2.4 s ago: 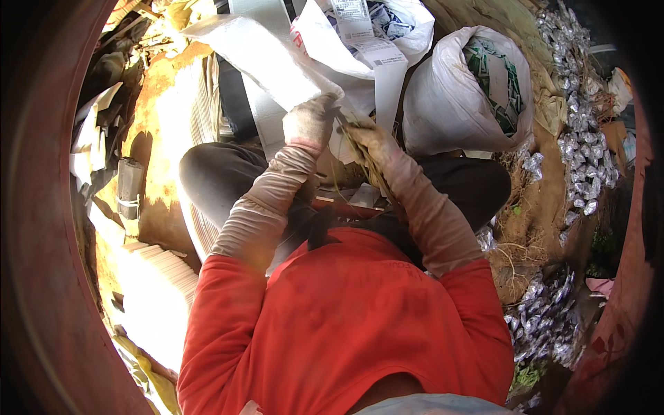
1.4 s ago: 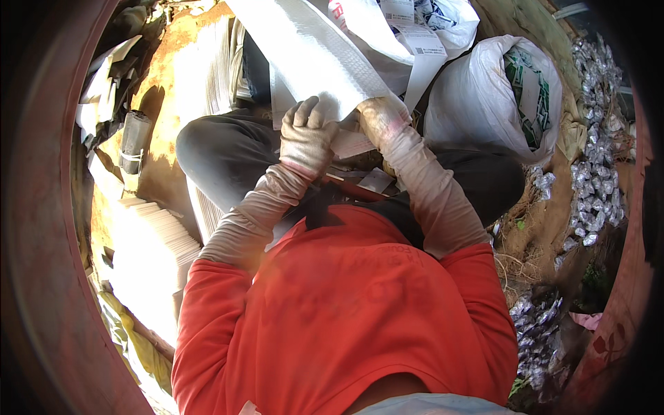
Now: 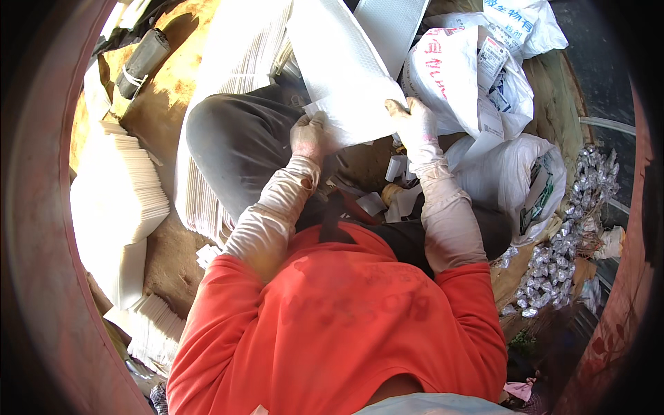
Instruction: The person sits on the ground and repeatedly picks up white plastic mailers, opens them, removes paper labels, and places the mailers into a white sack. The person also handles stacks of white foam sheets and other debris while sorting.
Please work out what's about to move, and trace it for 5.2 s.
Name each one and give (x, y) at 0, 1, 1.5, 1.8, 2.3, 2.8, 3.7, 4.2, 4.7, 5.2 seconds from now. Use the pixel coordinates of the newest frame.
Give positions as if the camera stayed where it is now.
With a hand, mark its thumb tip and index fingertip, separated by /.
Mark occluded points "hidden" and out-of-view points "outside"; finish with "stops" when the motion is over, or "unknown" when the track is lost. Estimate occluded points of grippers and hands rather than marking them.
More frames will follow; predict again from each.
white bubble mailer: (340, 71) (362, 64) (367, 49) (367, 49) (367, 49) (367, 49) (357, 54) (380, 60) outside hidden
printed shipping label: (486, 104) (486, 104) (489, 129) (476, 163) (454, 124) (422, 79) (363, 58) (370, 64) hidden hidden
printed shipping label: (491, 60) (491, 60) (490, 77) (477, 113) (478, 96) (478, 80) stops
white label backing strip: (479, 145) (479, 145) (450, 177) (439, 200) (477, 167) (478, 146) stops
left hand: (320, 111)/(322, 112) (323, 119)/(322, 129) (442, 124)/(435, 127) (466, 122)/(460, 126) (485, 101)/(477, 99) (369, 100)/(350, 75) (315, 120)/(319, 128) (365, 120)/(365, 115) outside (286, 36)/(296, 21)
right hand: (387, 105)/(399, 110) (378, 130)/(395, 127) (472, 142)/(474, 139) (459, 175)/(466, 166) (515, 203)/(519, 207) (427, 72)/(445, 48) (343, 118)/(364, 105) (385, 133)/(389, 134) (390, 94)/(411, 68) (515, 119)/(514, 113)

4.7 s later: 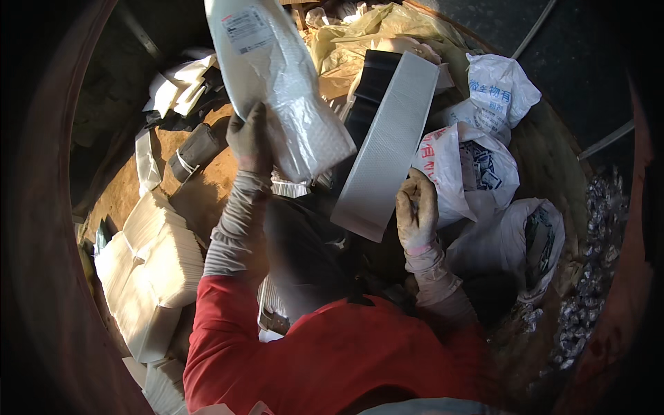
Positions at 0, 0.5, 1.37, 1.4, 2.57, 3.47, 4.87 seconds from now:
white bubble mailer: (386, 145) (386, 145) (373, 132) (372, 134) (381, 149) (371, 166) (375, 164)
left hand: (257, 107)/(257, 102) (320, 152)/(327, 139) (354, 204)/(358, 185) (353, 204)/(358, 184) (377, 204)/(384, 184) (389, 161)/(380, 160) (400, 224)/(397, 213)
right hand: (396, 197)/(408, 176) (497, 191)/(496, 186) (520, 167)/(520, 161) (527, 175)/(526, 168) (374, 225)/(371, 216) (395, 390)/(393, 389) (426, 303)/(423, 301)

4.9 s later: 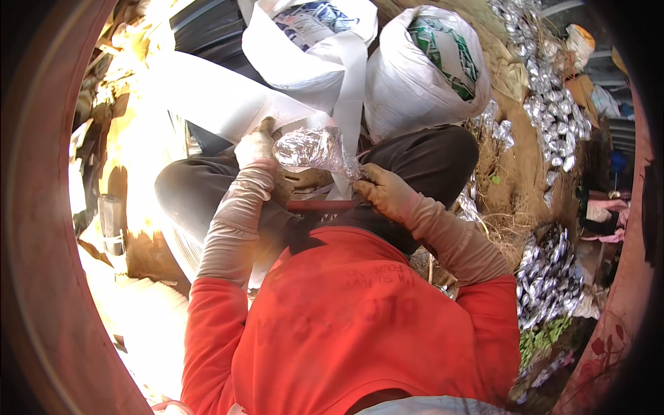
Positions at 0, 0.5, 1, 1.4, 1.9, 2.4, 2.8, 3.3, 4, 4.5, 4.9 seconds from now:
white bubble mailer: (223, 99) (216, 89) (216, 91) (207, 94) (241, 80) (234, 87) (240, 86) (253, 81) (218, 88) (255, 106) (245, 102)
seedling with plastic-wrapped roots: (314, 151) (324, 160) (333, 168) (339, 174) (340, 166) hidden hidden hidden hidden hidden hidden
left hand: (278, 130)/(270, 121) (275, 116)/(268, 101) (295, 116)/(289, 108) (274, 113)/(276, 102) (314, 123)/(318, 117) (268, 146)/(274, 136) (273, 168)/(281, 154) (291, 146)/(286, 140) (194, 146)/(190, 136) (260, 166)/(253, 174) (259, 147)/(258, 151)
right hand: (353, 184)/(353, 183) (292, 162)/(290, 154) (286, 133)/(290, 131) (421, 238)/(433, 212) (357, 178)/(356, 186) (273, 118)/(272, 121) (276, 118)/(273, 117) (295, 162)/(288, 157) (272, 116)/(266, 111) (299, 147)/(315, 139) (277, 139)/(291, 131)

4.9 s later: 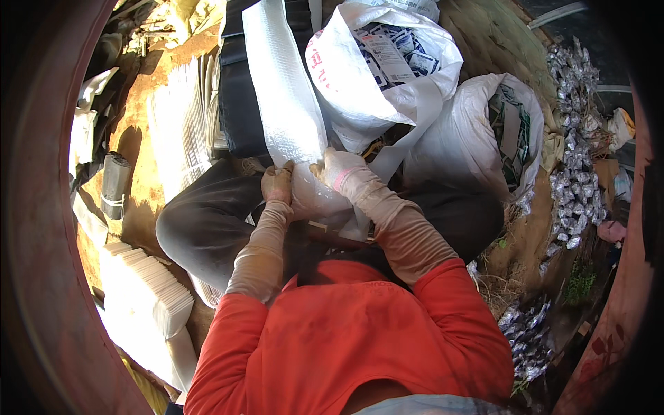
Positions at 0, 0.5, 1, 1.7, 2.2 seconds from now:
white bubble mailer: (286, 106) (290, 112) (290, 112) (290, 112) (302, 108)
printed shipping label: (387, 54) (413, 95) (395, 196) (321, 24) (287, 63)
left hand: (291, 162)/(288, 164) (379, 155)/(377, 149) (393, 201)/(399, 189) (315, 173)/(296, 153) (301, 186)/(301, 188)
right hand: (314, 164)/(330, 157) (419, 153)/(432, 133) (405, 201)/(403, 187) (296, 77)/(302, 70) (275, 96)/(281, 70)

